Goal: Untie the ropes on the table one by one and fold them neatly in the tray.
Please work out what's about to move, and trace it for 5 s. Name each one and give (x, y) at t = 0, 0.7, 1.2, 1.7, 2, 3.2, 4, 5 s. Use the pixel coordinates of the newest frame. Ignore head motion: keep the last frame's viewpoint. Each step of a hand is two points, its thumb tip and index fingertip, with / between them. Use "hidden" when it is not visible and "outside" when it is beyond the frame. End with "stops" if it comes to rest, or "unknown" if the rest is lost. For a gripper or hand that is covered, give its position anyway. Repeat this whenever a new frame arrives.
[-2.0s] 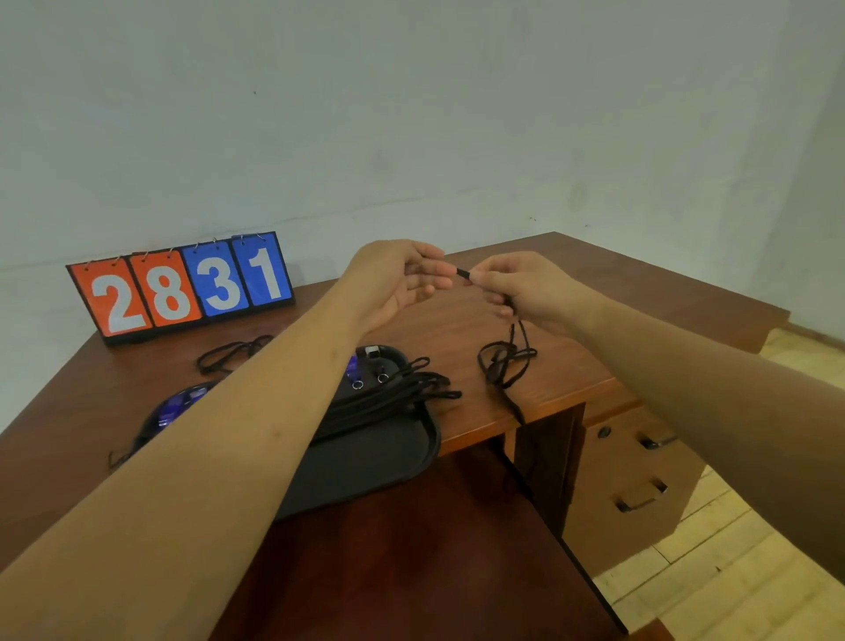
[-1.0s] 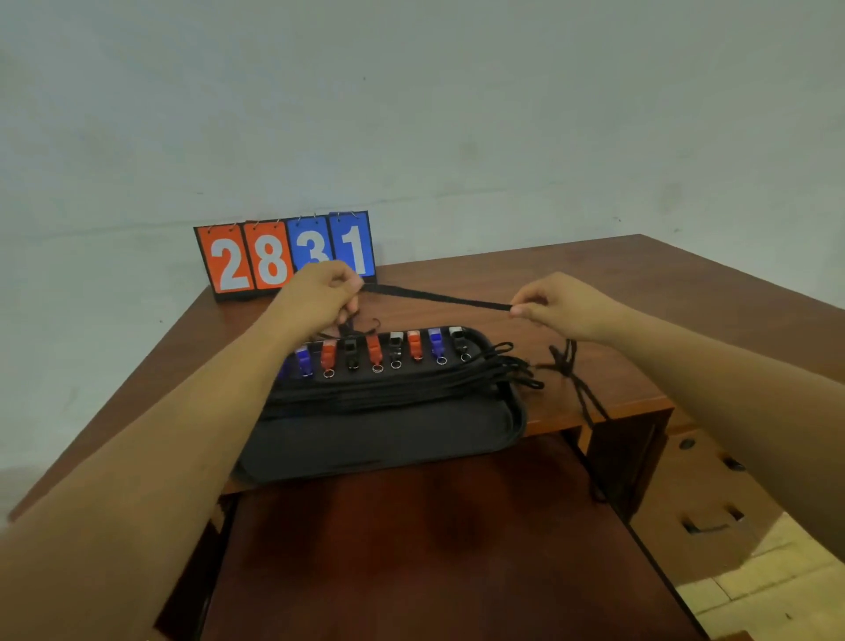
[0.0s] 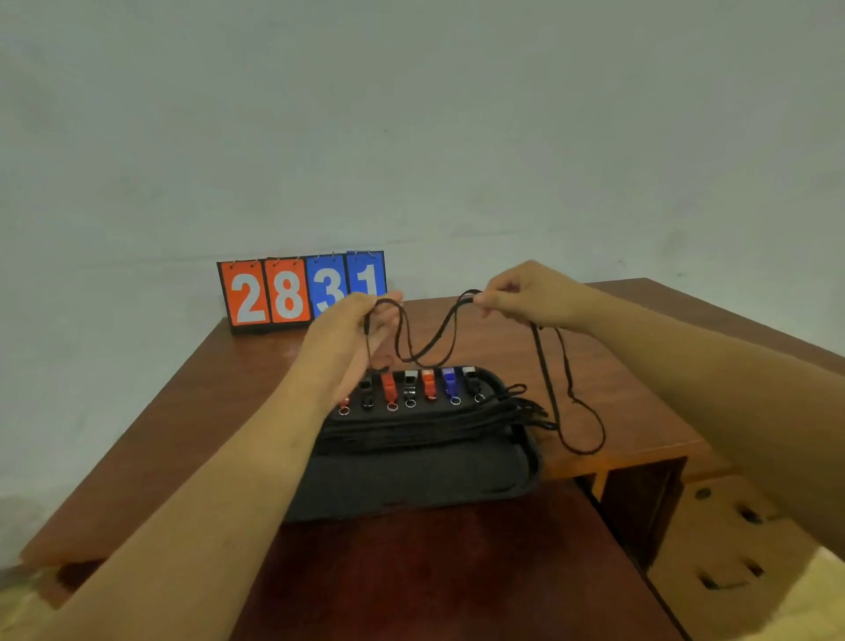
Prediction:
black rope: (416, 350) (451, 322) (415, 324) (406, 344) (459, 339) (421, 351) (399, 439) (421, 439)
black rope: (557, 377) (579, 381) (562, 315) (590, 351) (604, 368) (636, 395) stops
left hand: (378, 299)/(392, 302) (432, 311)/(431, 336) (394, 316)/(397, 326) (402, 310)/(414, 322) (466, 310)/(474, 332) (373, 343)/(382, 348) (278, 451)/(291, 450) (328, 418)/(326, 413)
right hand: (472, 295)/(481, 317) (515, 338)/(525, 344) (598, 319)/(582, 326) (631, 315)/(611, 311) (595, 341)/(611, 321) (465, 362)/(462, 376) (509, 431)/(504, 432) (579, 389)/(575, 380)

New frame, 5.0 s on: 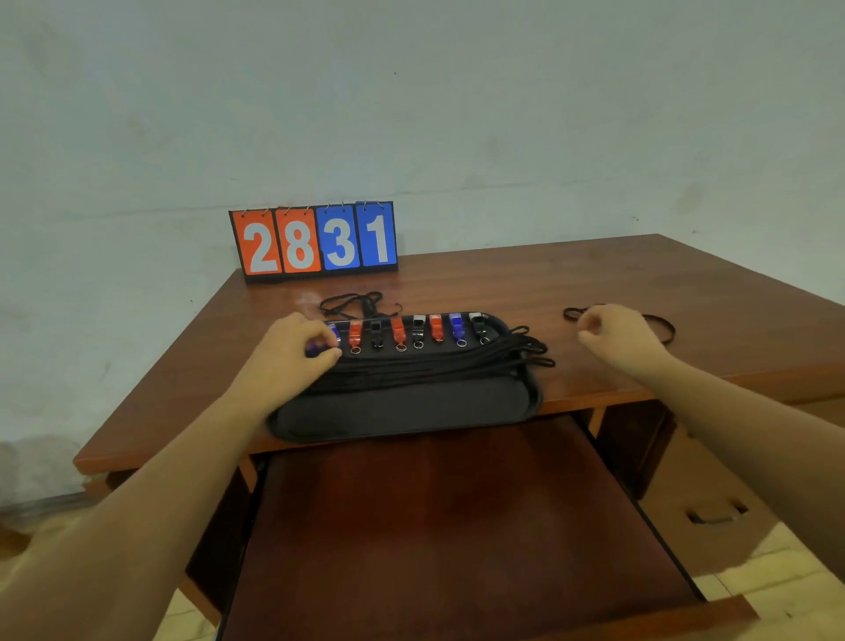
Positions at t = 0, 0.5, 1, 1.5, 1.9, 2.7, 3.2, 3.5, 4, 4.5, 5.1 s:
black rope: (644, 324) (623, 315) (667, 290) (696, 310) (675, 366) (553, 323) (459, 388) (463, 400) (411, 378) (408, 389) (399, 387)
left hand: (341, 352)/(339, 348) (486, 341)/(488, 348) (595, 310)/(594, 300) (562, 286)/(572, 310) (559, 266)/(561, 289) (430, 291)/(440, 318) (397, 295)/(415, 301) (390, 300)/(399, 298) (310, 365)/(313, 371) (292, 392)/(301, 390) (275, 368)/(279, 368)
right hand: (581, 332)/(578, 324) (613, 344)/(615, 350) (599, 257)/(609, 269) (671, 281)/(667, 294) (585, 278)/(571, 299) (577, 314)/(574, 308) (444, 327)/(434, 350) (421, 322)/(407, 346) (513, 360)/(505, 365) (522, 370)/(517, 372) (508, 344)/(499, 348)

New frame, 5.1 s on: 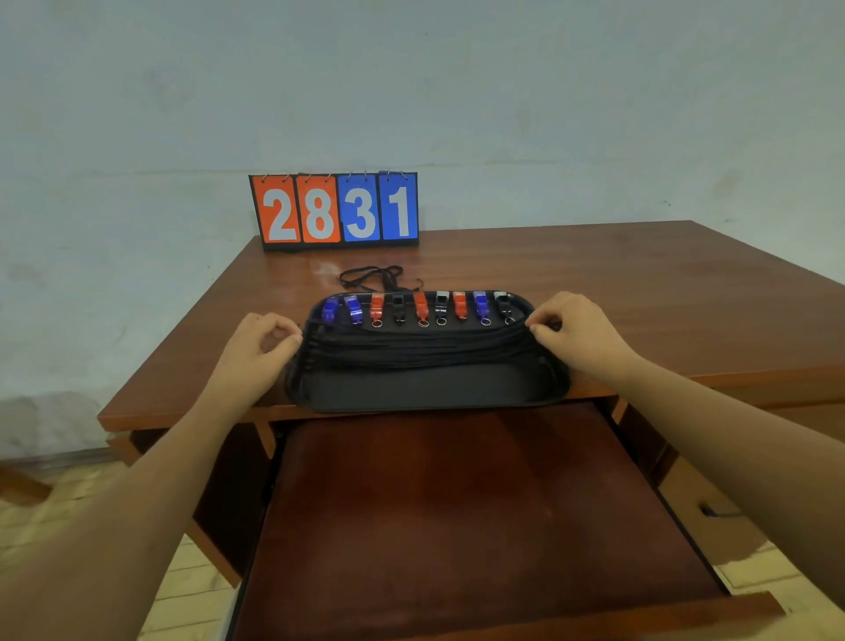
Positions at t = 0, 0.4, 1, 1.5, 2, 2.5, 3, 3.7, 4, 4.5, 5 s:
black rope: (375, 278) (375, 278) (371, 275) (392, 239) (409, 280) (414, 255) (419, 205) (388, 192) (403, 247) (395, 388) (402, 481)
black rope: (368, 278) (368, 278) (364, 276) (380, 255) (388, 282) (394, 268) (410, 222) (368, 206) (385, 255) (336, 348) (292, 403)
left hand: (298, 337)/(301, 337) (286, 310)/(293, 316) (288, 318)/(295, 325) (292, 318)/(299, 328) (308, 325)/(308, 326) (306, 328)/(305, 326) (307, 331)/(305, 333) (275, 284)/(280, 282) (406, 262)/(419, 247) (358, 309)/(367, 318) (321, 346)/(336, 355)
right hand: (537, 325)/(526, 328) (441, 265)/(437, 268) (395, 276)/(399, 281) (406, 184)/(398, 185) (401, 271)/(417, 268) (409, 213)/(404, 222) (429, 122)/(420, 123) (382, 28)/(371, 35) (361, 74)/(351, 79) (396, 278)/(389, 276) (411, 406)/(400, 417)

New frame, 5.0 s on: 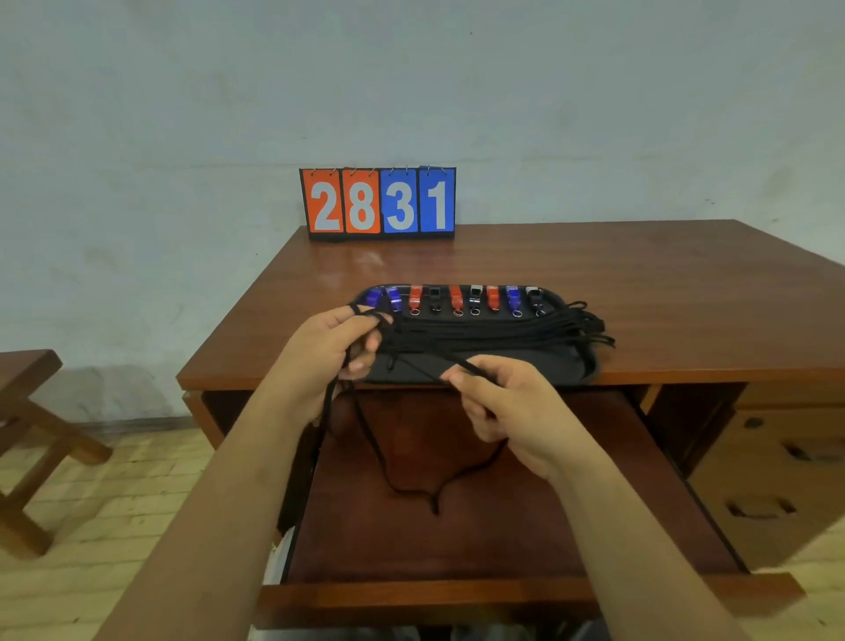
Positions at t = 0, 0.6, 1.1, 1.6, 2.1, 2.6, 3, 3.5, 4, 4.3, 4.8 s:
black rope: (442, 443) (426, 376) (453, 368) (449, 444) (515, 371) (479, 460) (432, 500) (428, 490) (428, 405) (454, 379) (472, 398)
black rope: (346, 370) (300, 359) (364, 387) (404, 433) (379, 386) (365, 383) (311, 294) (266, 314) (288, 319) stops
left hand: (374, 320)/(388, 329) (288, 334)/(298, 331) (324, 348)/(348, 334) (408, 346)/(442, 346) (336, 323)/(364, 315) (339, 306)/(352, 303) (321, 252)/(318, 237) (275, 257)/(265, 248) (411, 291)/(423, 295) (419, 368)/(423, 385) (393, 377)/(379, 405)
right hand: (454, 376)/(443, 386) (527, 348)/(507, 342) (536, 350)/(520, 347) (445, 381)/(438, 396) (598, 321)/(594, 343) (514, 341)/(524, 364) (465, 485)/(482, 506) (459, 475)/(477, 508) (432, 393)/(442, 426) (466, 376)/(459, 396) (548, 309)/(529, 309)

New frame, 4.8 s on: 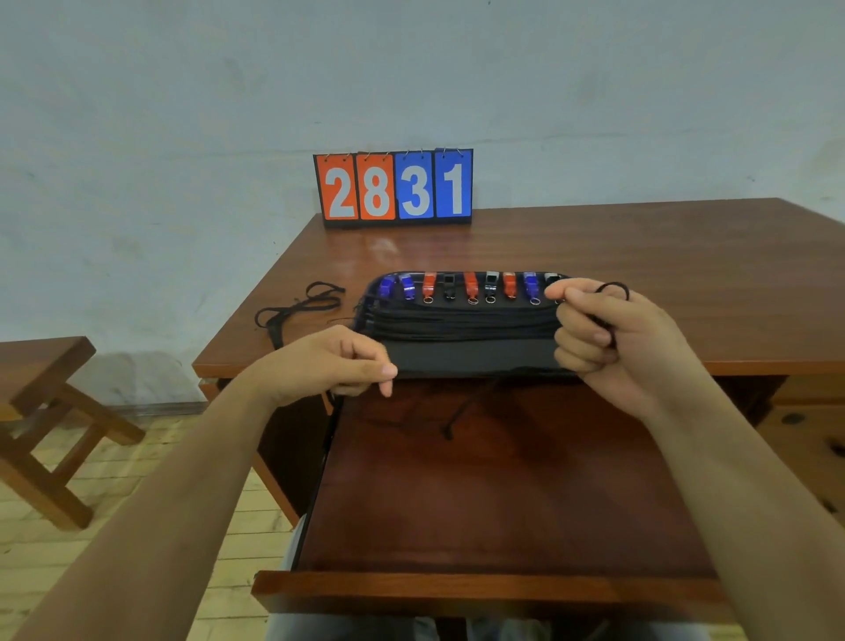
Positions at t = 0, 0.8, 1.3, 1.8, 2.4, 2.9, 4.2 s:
black rope: (482, 390) (465, 352) (476, 425) (510, 429) (457, 329) (472, 337) (463, 343)
left hand: (400, 367)/(386, 395) (380, 370)/(378, 387) (390, 348)/(406, 358) (433, 338)/(442, 333) (365, 325)/(373, 322) (359, 322)/(361, 329) (299, 328)/(281, 324)
right hand: (564, 297)/(544, 297) (571, 323)/(561, 344) (544, 389)/(546, 383) (471, 348)/(464, 364) (547, 317)/(532, 320) (592, 333)/(583, 335) (558, 306)/(548, 292)

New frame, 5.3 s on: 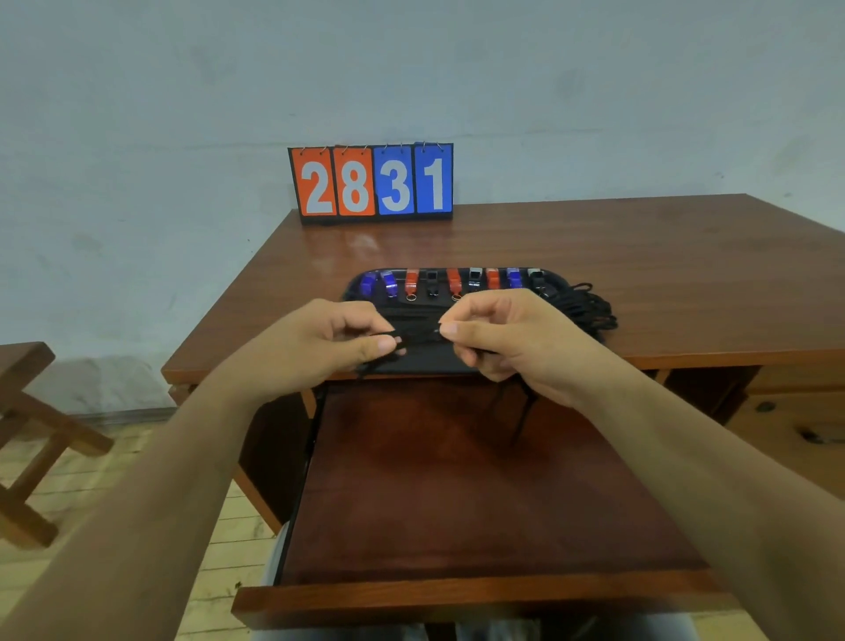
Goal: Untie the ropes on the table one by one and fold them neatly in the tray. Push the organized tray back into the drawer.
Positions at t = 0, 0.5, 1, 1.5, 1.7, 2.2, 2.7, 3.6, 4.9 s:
black rope: (456, 350) (452, 333) (449, 340) (455, 353) (454, 333) (458, 342) (463, 347) hidden hidden
black tray with whistles: (462, 321) (462, 321) (462, 321) (462, 321) (462, 321) (462, 321) (462, 321) (460, 325) (526, 514)
left hand: (393, 339)/(406, 348) (363, 320)/(368, 344) (351, 327)/(361, 330) (311, 314)/(321, 329) (302, 322)/(313, 337) (325, 336)/(317, 354) (324, 301)/(316, 309) (337, 303)/(334, 318) (326, 470)/(330, 487)
right hand: (444, 326)/(443, 340) (512, 319)/(507, 333) (546, 338)/(543, 345) (567, 333)/(565, 342) (584, 323)/(579, 332) (593, 329)/(592, 334) (615, 307)/(620, 308) (587, 312)/(594, 327) (733, 498)/(729, 505)

